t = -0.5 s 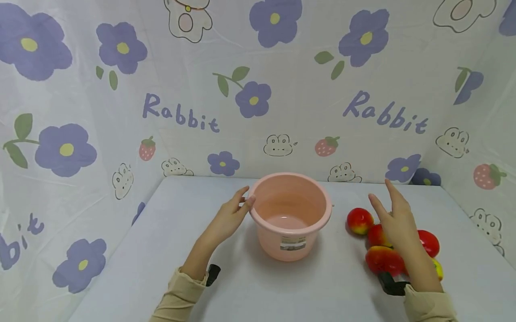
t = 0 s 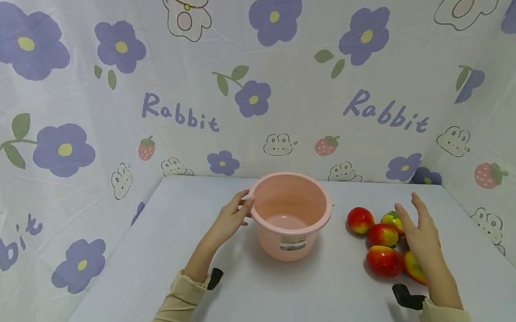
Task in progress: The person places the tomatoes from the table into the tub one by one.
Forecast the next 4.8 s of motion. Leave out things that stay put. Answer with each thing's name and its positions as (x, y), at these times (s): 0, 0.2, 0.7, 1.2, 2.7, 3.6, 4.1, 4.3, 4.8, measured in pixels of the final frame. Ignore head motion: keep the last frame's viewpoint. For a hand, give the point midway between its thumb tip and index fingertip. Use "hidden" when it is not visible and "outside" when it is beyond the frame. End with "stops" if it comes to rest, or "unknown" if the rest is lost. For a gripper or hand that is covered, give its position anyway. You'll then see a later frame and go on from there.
red oval tomato: (421, 242) (421, 242) (421, 242) (421, 242) hidden (436, 239) (430, 226) (424, 219) (410, 210)
right hand: (397, 196) (410, 202) (434, 218) (429, 223) unknown

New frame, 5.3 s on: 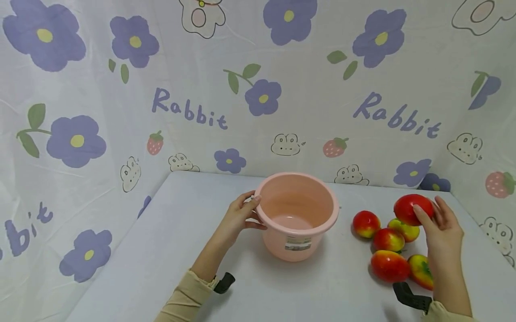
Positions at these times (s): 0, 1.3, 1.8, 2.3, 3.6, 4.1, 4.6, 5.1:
red oval tomato: (414, 209) (354, 176) (329, 173) (313, 169) (291, 169) (307, 230) stops
right hand: (416, 197) (357, 164) (332, 161) (314, 156) (286, 155) (287, 154) (290, 154) (299, 158)

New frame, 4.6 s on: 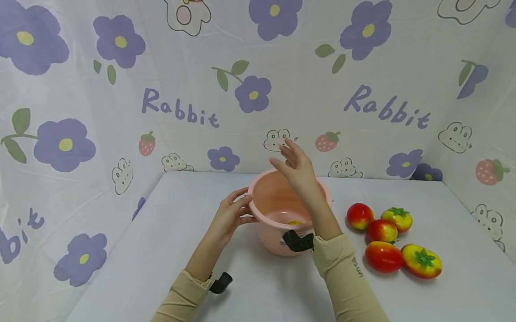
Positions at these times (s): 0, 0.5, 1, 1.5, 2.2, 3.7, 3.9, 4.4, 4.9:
right hand: (281, 150) (291, 153) (304, 156) (321, 163) (341, 176) (392, 206) (401, 210) (417, 216) (428, 228)

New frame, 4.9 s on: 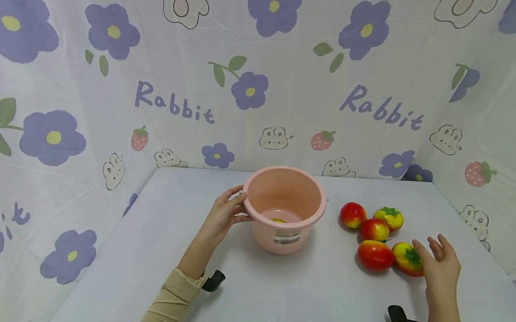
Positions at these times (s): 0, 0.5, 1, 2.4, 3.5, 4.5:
oval yellow-red tomato with green leaves: (408, 259) (409, 258) (409, 258) (408, 230) (354, 174) (314, 156)
right hand: (418, 227) (411, 230) (407, 231) (402, 205) (349, 154) (310, 138)

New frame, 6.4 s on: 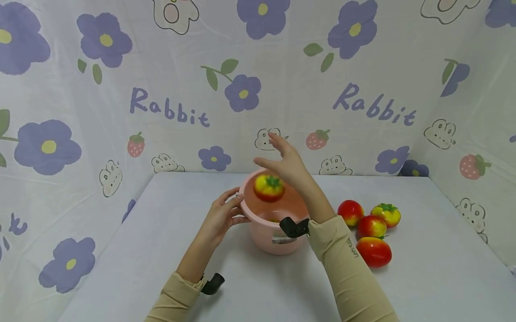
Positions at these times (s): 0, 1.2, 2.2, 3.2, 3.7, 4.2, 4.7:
oval yellow-red tomato with green leaves: (269, 187) (287, 210) stops
right hand: (266, 147) (301, 150) (331, 163) (363, 178) (376, 186) (381, 198) (382, 196)

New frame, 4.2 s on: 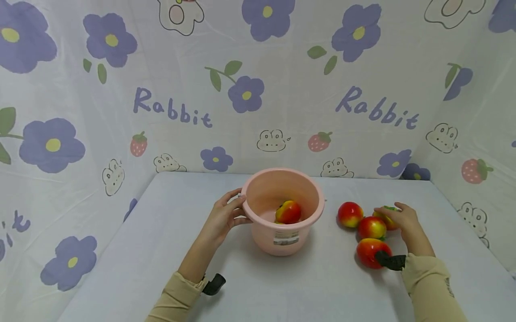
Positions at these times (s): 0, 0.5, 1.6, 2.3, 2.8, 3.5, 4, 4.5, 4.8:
round yellow-red tomato with green leaves: (388, 217) (389, 215) (370, 177) (347, 159) (329, 151) (301, 146) (288, 147) (275, 150) (269, 154)
right hand: (382, 201) (383, 200) (366, 163) (344, 148) (327, 142) (301, 138) (287, 138) (275, 140) (270, 144)

